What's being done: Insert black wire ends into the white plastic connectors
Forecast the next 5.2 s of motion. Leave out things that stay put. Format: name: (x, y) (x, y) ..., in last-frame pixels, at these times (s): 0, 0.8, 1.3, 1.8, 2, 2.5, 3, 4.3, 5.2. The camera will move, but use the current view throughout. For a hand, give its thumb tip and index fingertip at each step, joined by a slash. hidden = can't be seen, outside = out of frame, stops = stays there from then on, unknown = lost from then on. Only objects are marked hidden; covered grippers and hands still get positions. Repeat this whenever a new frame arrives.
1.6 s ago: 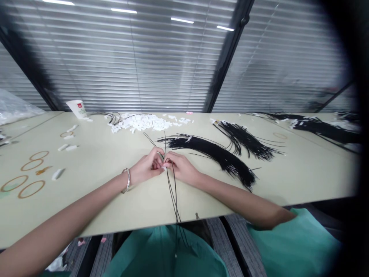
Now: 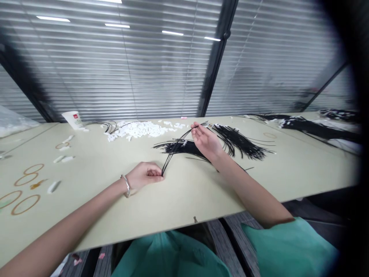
white plastic connector with black wires: (162, 177) (157, 162) (159, 170) (160, 171) (159, 171) (162, 173) stops
thin black wire: hidden hidden (210, 168) (209, 160) (196, 159) (179, 147) (169, 155) (162, 147) (164, 146)
left hand: (164, 179)/(161, 178) (156, 161)/(151, 159) (159, 170)/(156, 171) (158, 171)/(158, 170) (158, 171)/(158, 171) (160, 173)/(161, 173) stops
right hand: (200, 126)/(197, 124) (189, 151)/(188, 154) (188, 154)/(187, 157) (187, 137)/(185, 137) (187, 124)/(184, 117) (169, 149)/(167, 152) (165, 165)/(162, 166) (164, 169)/(162, 164) (185, 145)/(185, 148)

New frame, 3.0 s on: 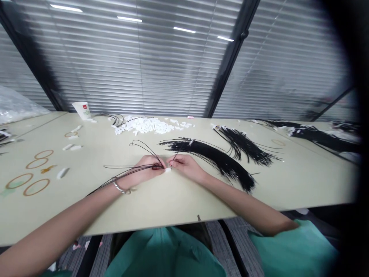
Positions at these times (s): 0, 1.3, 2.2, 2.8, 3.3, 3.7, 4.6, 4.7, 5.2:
thin black wire: (176, 152) (170, 144) (172, 143) (185, 148) (169, 143) stops
thin black wire: hidden hidden (211, 156) (235, 121) (210, 137) (197, 140) (197, 139) (192, 145) (190, 141)
right hand: (171, 162)/(168, 163) (171, 166)/(168, 161) (193, 145)/(192, 147) (233, 123)/(235, 123) (213, 124)/(201, 125) (196, 136)/(187, 146) (191, 142)/(185, 149) (186, 147)/(183, 151) (173, 166)/(174, 167)

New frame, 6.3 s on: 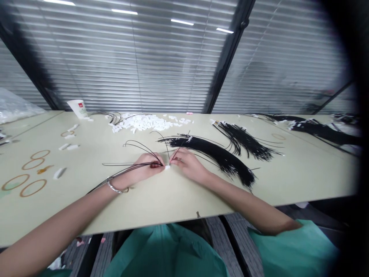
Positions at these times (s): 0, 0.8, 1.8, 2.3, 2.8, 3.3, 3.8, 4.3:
thin black wire: (183, 142) (194, 161) (196, 180) (192, 187) (179, 189) (192, 181) (186, 187) (190, 186)

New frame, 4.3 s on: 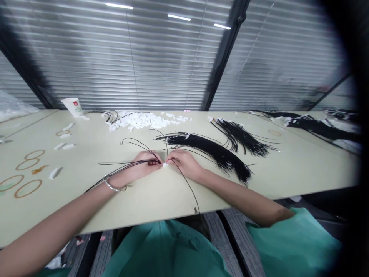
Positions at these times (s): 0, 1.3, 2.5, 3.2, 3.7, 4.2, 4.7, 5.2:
thin black wire: hidden hidden (203, 158) (202, 164) (201, 167) (200, 169) (198, 131) (175, 139)
right hand: (172, 159)/(168, 163) (172, 159)/(170, 161) (188, 150)/(184, 151) (211, 168)/(222, 170) unknown

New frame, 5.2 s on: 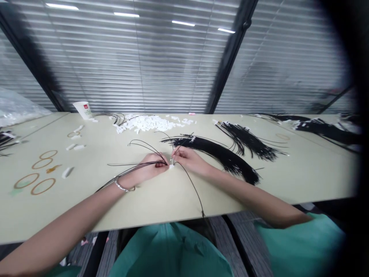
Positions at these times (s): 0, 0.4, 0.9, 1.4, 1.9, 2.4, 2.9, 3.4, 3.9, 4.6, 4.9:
thin black wire: (182, 142) (180, 145) (179, 141) (174, 140) stops
thin black wire: hidden hidden hidden hidden hidden hidden hidden hidden (211, 154) (238, 135) (206, 114)
right hand: (173, 157)/(173, 157) (175, 159)/(174, 162) (177, 158)/(175, 163) (177, 161)/(177, 162) (177, 161)/(177, 164) (176, 160)/(176, 160) (191, 149)/(188, 150) (191, 148)/(187, 149) (193, 142)/(191, 144) (225, 108)/(221, 97) (192, 133)/(186, 139)

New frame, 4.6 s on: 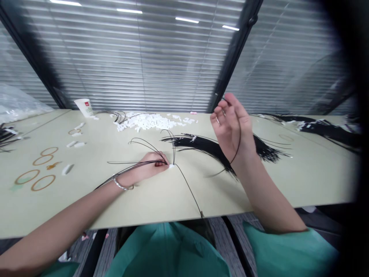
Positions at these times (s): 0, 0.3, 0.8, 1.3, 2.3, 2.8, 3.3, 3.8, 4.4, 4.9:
thin black wire: (240, 135) (207, 113) (193, 152) (208, 171) (174, 195) (200, 147) (178, 192) (180, 195) (183, 194) (184, 194)
thin black wire: hidden hidden hidden hidden hidden hidden hidden (209, 157) (231, 104) (230, 114)
right hand: (227, 107)/(223, 95) (192, 131)/(186, 138) (174, 156)/(175, 161) (173, 157)/(175, 160) (172, 159)/(175, 163) (196, 153)/(189, 155) (186, 150)/(181, 147) (189, 150)/(187, 152) (227, 117)/(224, 111) (213, 120)/(201, 128)

